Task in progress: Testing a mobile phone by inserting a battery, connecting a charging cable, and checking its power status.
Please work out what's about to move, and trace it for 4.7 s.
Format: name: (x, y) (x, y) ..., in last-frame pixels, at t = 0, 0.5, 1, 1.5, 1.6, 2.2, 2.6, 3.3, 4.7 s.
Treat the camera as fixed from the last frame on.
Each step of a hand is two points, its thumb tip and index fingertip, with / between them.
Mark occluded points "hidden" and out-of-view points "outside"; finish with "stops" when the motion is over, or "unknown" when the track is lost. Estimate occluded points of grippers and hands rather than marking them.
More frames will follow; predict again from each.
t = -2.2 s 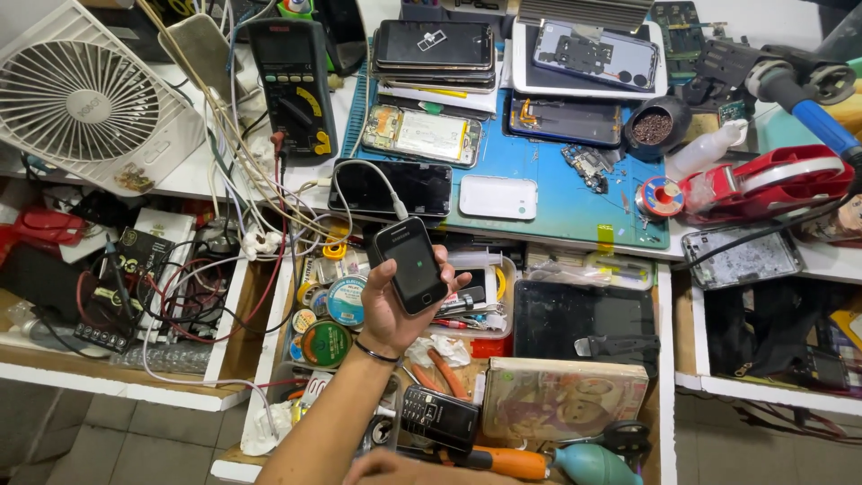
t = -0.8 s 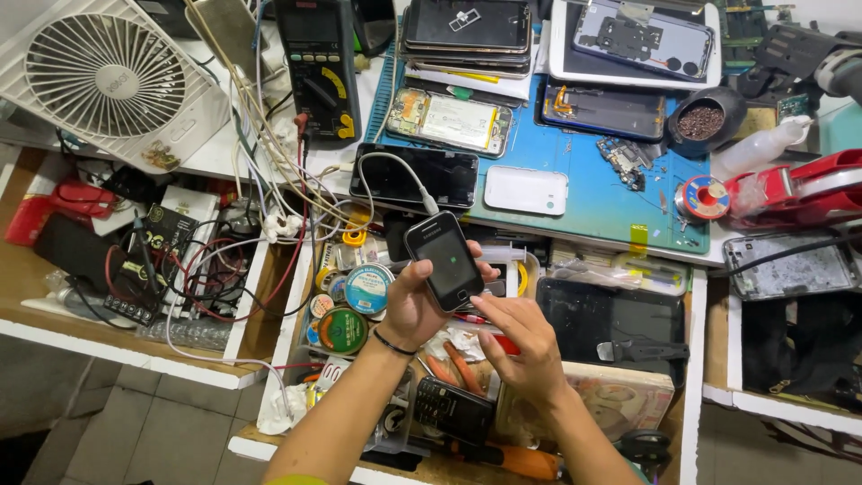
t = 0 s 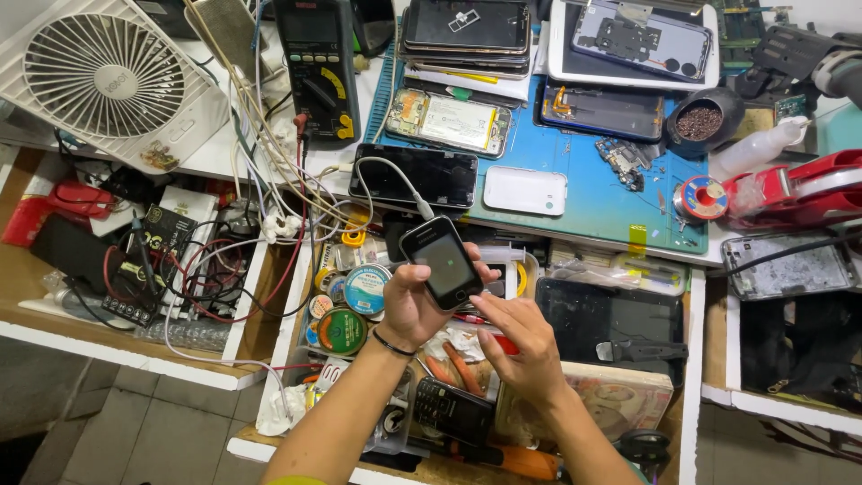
small Samsung smartphone: (442, 263) (443, 262) (443, 262) (443, 263) (442, 263) (442, 263) (443, 265) (443, 264) (486, 268)
white charging cable: (385, 160) (383, 163) (383, 164) (382, 164) (381, 164) (379, 166) (378, 167) (381, 166) (415, 167)
left hand: (427, 271)/(471, 250) (430, 271)/(477, 253) (430, 271)/(479, 252) (431, 273)/(475, 252) (429, 273)/(471, 252) (430, 273)/(471, 252) (433, 273)/(470, 254) (434, 272)/(470, 255) (475, 280)/(475, 285)
right hand: (478, 331)/(475, 301) (481, 328)/(478, 298) (481, 327)/(480, 295) (481, 328)/(479, 295) (481, 328)/(479, 295) (481, 328)/(480, 295) (481, 328)/(479, 295) (480, 328)/(478, 295) (499, 309)/(497, 276)

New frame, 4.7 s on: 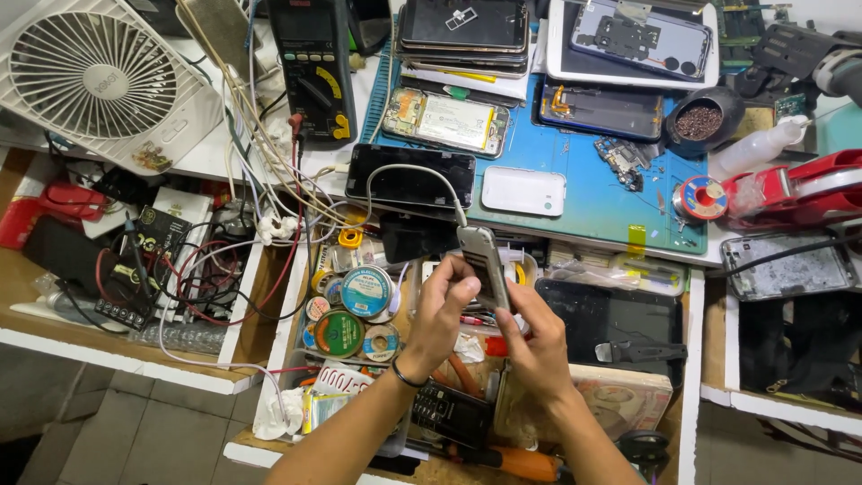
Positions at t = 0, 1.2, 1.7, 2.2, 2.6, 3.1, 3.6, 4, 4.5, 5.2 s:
small Samsung smartphone: (485, 269) (470, 259) (466, 259) (466, 258) (467, 257) (477, 273) (479, 270) (483, 275) (493, 282) (479, 288)
silver phone back cover with white inside: (524, 191) (524, 191) (516, 200) (518, 196) (545, 268) (478, 288) (472, 275) (477, 282) (494, 288) (481, 291)
white charging cable: (412, 167) (383, 165) (380, 162) (381, 162) (387, 156) (415, 152) (409, 153) (424, 157) (435, 166) (421, 172)
left hand: (474, 281)/(474, 286) (473, 270)/(457, 249) (470, 266)/(456, 247) (469, 266)/(455, 248) (465, 266)/(459, 246) (454, 258)/(473, 236) (475, 277)/(471, 235) (480, 277)/(480, 239) (482, 278)/(489, 250) (463, 261)/(480, 247)
right hand: (498, 311)/(495, 277) (548, 234)/(545, 210) (570, 213)/(569, 195) (567, 209)/(568, 211) (588, 256)/(573, 231) (477, 245)/(470, 226) (486, 231)/(494, 198) (499, 262)/(492, 238) (510, 297)/(497, 278) (494, 317)/(485, 288)

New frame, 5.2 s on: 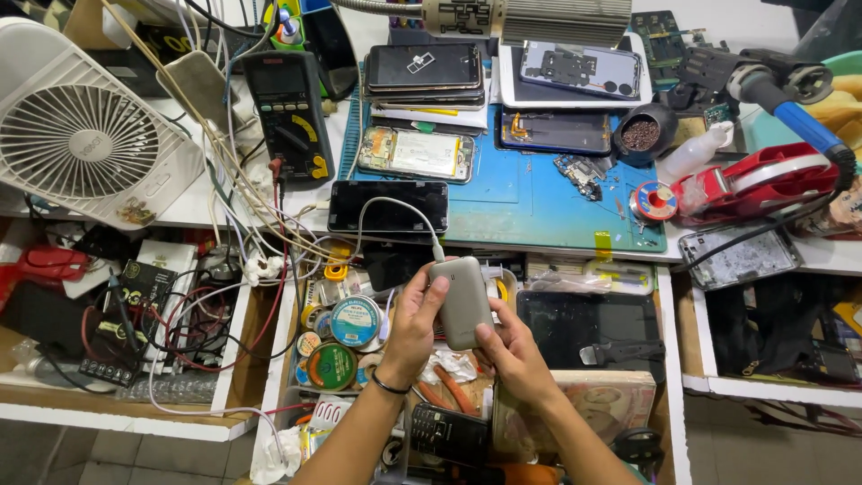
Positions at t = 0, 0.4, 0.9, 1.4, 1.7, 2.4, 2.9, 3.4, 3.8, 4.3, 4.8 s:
small Samsung smartphone: (461, 303) (461, 303) (460, 305) (458, 305) (456, 308) (462, 302) (471, 297) (477, 294) (477, 298) (465, 297) (460, 296)
silver phone back cover with white inside: (461, 303) (461, 303) (460, 305) (458, 305) (456, 308) (462, 302) (471, 297) (477, 294) (477, 298) (465, 297) (460, 296)
white charging cable: (395, 201) (395, 201) (390, 206) (390, 205) (383, 208) (393, 201) (403, 194) (408, 194) (403, 196) (405, 185) (402, 186)
left hand: (442, 279)/(457, 265) (440, 279)/(454, 268) (431, 275)/(454, 275) (431, 275)/(451, 281) (430, 273)/(463, 273) (447, 283)/(469, 268) (460, 300)/(462, 264) (449, 288)/(465, 261) (456, 296)/(460, 253) (435, 282)/(464, 247) (450, 290)/(466, 257)
right hand: (478, 329)/(467, 303) (478, 329)/(467, 303) (477, 330)/(463, 305) (476, 330)/(463, 307) (472, 332)/(458, 309) (482, 322)/(468, 294) (495, 321)/(477, 294) (507, 311)/(483, 287) (506, 306)/(474, 283) (498, 315)/(469, 296) (479, 330)/(468, 298)

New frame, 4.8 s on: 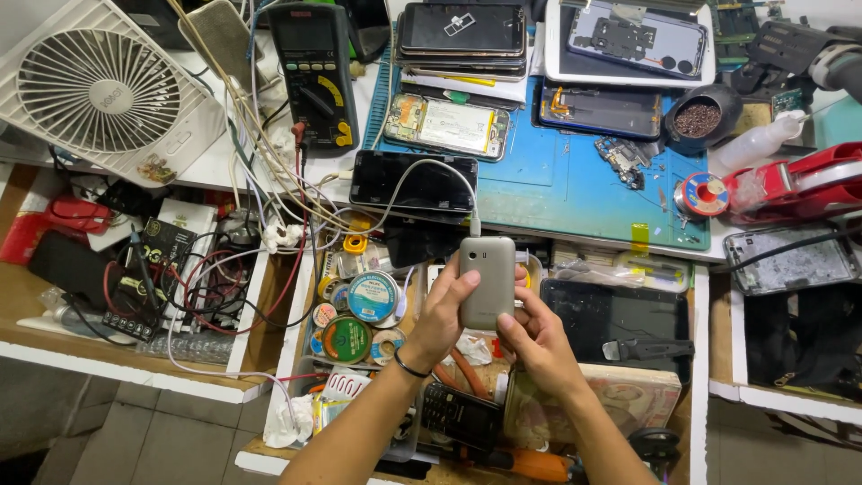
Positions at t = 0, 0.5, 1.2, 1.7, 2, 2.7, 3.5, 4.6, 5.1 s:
small Samsung smartphone: (486, 283) (489, 284) (502, 280) (502, 280) (471, 301) (470, 301) (489, 280) (489, 281) (475, 283)
silver phone back cover with white inside: (486, 283) (489, 284) (502, 280) (502, 280) (473, 303) (473, 304) (489, 280) (489, 281) (475, 283)
white charging cable: (434, 162) (436, 163) (440, 167) (441, 170) (393, 225) (390, 238) (427, 170) (424, 171) (404, 174)
left hand: (477, 277)/(496, 243) (482, 273)/(492, 242) (513, 315)/(478, 351) (519, 313)/(506, 315) (471, 284)/(480, 266) (475, 289)/(483, 275) (463, 268)/(480, 252) (512, 292)/(493, 289) (508, 287)/(492, 267)
right hand: (502, 320)/(493, 285) (504, 320)/(496, 288) (526, 309)/(508, 283) (525, 311)/(508, 285) (492, 329)/(484, 297) (496, 328)/(487, 306) (507, 308)/(494, 287) (510, 309)/(495, 292) (500, 312)/(487, 300)

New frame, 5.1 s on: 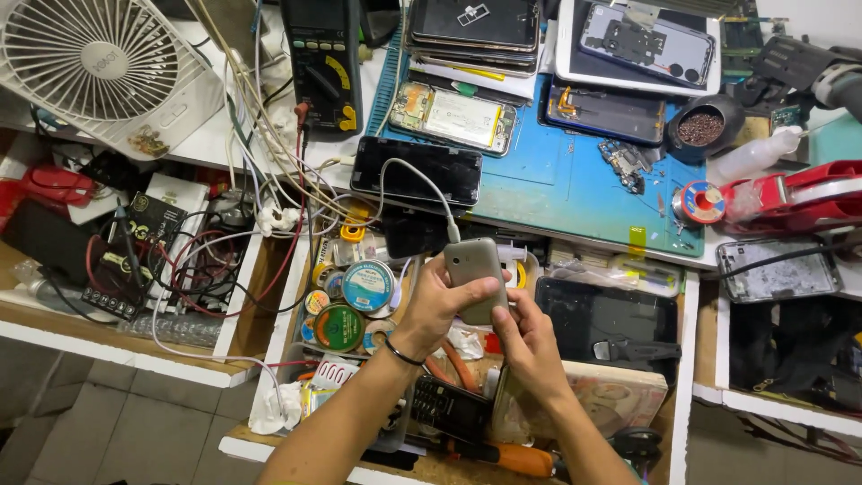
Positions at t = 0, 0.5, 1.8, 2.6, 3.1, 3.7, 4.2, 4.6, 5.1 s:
small Samsung smartphone: (475, 280) (475, 283) (456, 273) (470, 279) (556, 281) (576, 285) (575, 281) (572, 292) (552, 276)
white charging cable: (409, 166) (406, 172) (388, 169) (380, 191) (426, 276) (429, 283) (431, 279) (440, 310) (477, 306)
dark precision screwdriver: hidden hidden hidden hidden hidden (474, 301) (473, 303) (427, 249) (453, 269)
left hand: (510, 286)/(494, 265) (496, 282)/(497, 267) (409, 243)/(481, 228) (422, 247)/(470, 246) (505, 290)/(520, 268) (451, 299)/(459, 290) (435, 328)/(453, 318) (443, 263)/(375, 192) (463, 274)/(399, 245)
right hand: (498, 310)/(485, 297) (493, 317)/(484, 304) (506, 325)/(503, 305) (501, 313)/(492, 315) (539, 295)/(531, 278) (546, 301)/(546, 279) (547, 302)/(552, 286) (550, 300)/(551, 286) (553, 275)/(540, 264)

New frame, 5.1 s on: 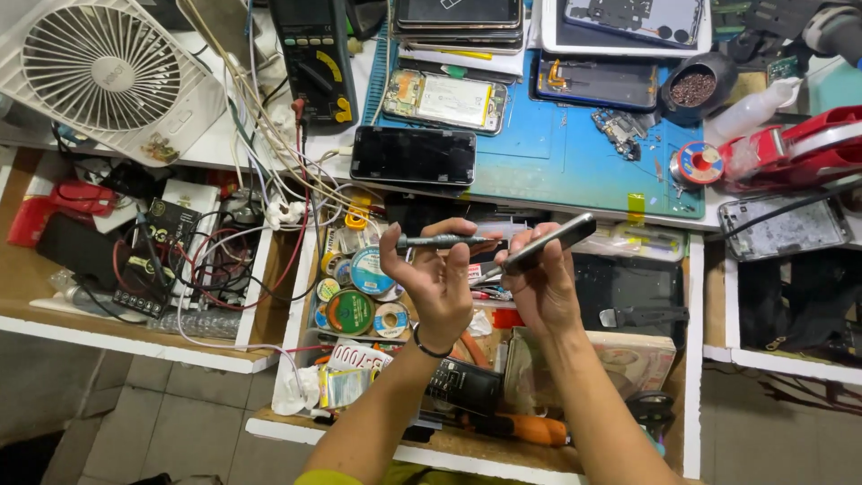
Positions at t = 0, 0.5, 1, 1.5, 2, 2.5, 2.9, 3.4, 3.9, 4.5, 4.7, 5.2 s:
small Samsung smartphone: (550, 244) (565, 262) (553, 260) (561, 255) (556, 257) (549, 255) (530, 248) (515, 253) (544, 249) (553, 254) stops
silver phone back cover with white inside: hidden (565, 261) (553, 259) (561, 254) (556, 254) (549, 252) (548, 250) (546, 248) (544, 245) (552, 252) stops
white charging cable: (478, 279) (423, 287) (423, 290) (410, 283) (413, 280) (412, 284) (401, 300) (389, 313) (455, 292) (401, 278) stops
dark precision screwdriver: (447, 241) (461, 288) (456, 290) (501, 297) (504, 293) (501, 298) (494, 287) (483, 280) (403, 221) (469, 258) stops
left hand: (458, 246)/(394, 222) (483, 282)/(431, 268) (477, 288)/(436, 292) (527, 267)/(527, 258) (532, 270)/(530, 246) (528, 272)/(530, 247) (521, 264)/(522, 233) (510, 257)/(511, 228) (421, 225)/(410, 207) (492, 260)/(438, 235) (497, 260)/(441, 235) (502, 264)/(445, 239)
right hand: (550, 243)/(537, 234) (573, 267)/(550, 231) (563, 276)/(535, 234) (562, 264)/(550, 244) (551, 261)/(551, 252) (542, 264)/(538, 249) (529, 249)/(509, 250) (509, 257)/(497, 253) (542, 251)/(540, 243) (540, 257)/(547, 252) stops

